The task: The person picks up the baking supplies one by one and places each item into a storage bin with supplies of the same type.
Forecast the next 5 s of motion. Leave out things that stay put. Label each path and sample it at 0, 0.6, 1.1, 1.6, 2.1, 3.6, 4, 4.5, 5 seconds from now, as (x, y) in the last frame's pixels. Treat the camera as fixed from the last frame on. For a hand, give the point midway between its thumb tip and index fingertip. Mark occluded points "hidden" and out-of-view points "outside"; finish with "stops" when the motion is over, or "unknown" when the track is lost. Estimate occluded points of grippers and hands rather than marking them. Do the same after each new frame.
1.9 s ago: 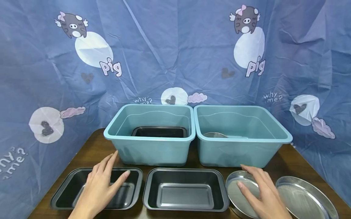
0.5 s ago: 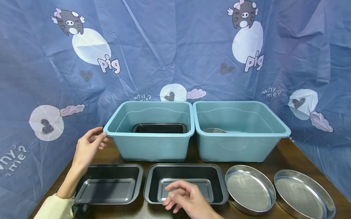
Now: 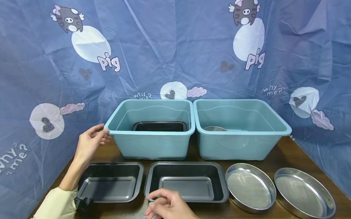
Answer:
right hand: (148, 197) (138, 201) (138, 200) (139, 197) (140, 190) (135, 185) (134, 182) (136, 177) (141, 173)

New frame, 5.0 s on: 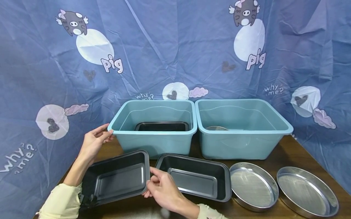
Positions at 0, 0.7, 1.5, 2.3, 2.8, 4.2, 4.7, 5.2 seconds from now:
dark rectangular loaf pan: (110, 179) (117, 174) (126, 168) (134, 167) (139, 162) (155, 138) (158, 130) (158, 123)
right hand: (145, 172) (149, 166) (160, 162) (168, 160) (177, 157) (195, 140) (196, 133) (195, 127)

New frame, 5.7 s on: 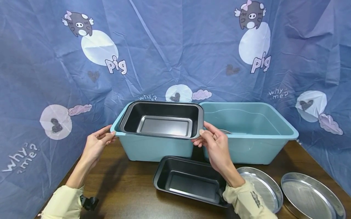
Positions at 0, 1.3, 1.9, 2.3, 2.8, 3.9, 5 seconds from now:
dark rectangular loaf pan: (162, 120) (163, 116) (167, 119) (169, 122) (170, 124) (160, 129) (160, 129)
right hand: (197, 125) (189, 117) (190, 116) (190, 116) (190, 117) (187, 124) (199, 141)

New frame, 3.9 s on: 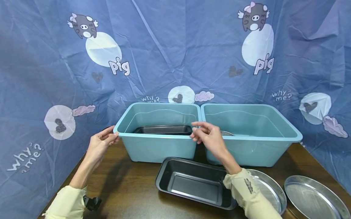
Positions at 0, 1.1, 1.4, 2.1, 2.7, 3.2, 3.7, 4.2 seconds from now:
right hand: (189, 125) (202, 142) (205, 145) (213, 151) (219, 156) (224, 159) (229, 165) (232, 170)

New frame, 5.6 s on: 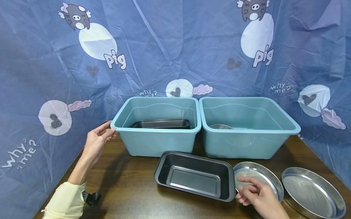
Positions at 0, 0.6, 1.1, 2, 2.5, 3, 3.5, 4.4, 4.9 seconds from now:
right hand: (234, 181) (230, 184) (228, 185) (228, 182) (231, 179) (231, 175) (231, 174) (234, 171) (233, 169)

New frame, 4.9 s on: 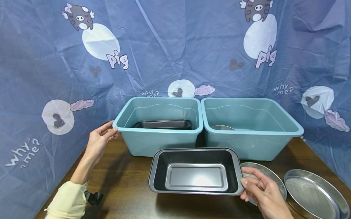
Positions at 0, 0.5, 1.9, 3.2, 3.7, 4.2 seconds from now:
dark rectangular loaf pan: (196, 172) (196, 167) (191, 141) (191, 124) (187, 120) (183, 116)
right hand: (235, 171) (237, 168) (235, 147) (229, 131) (225, 126) (220, 121)

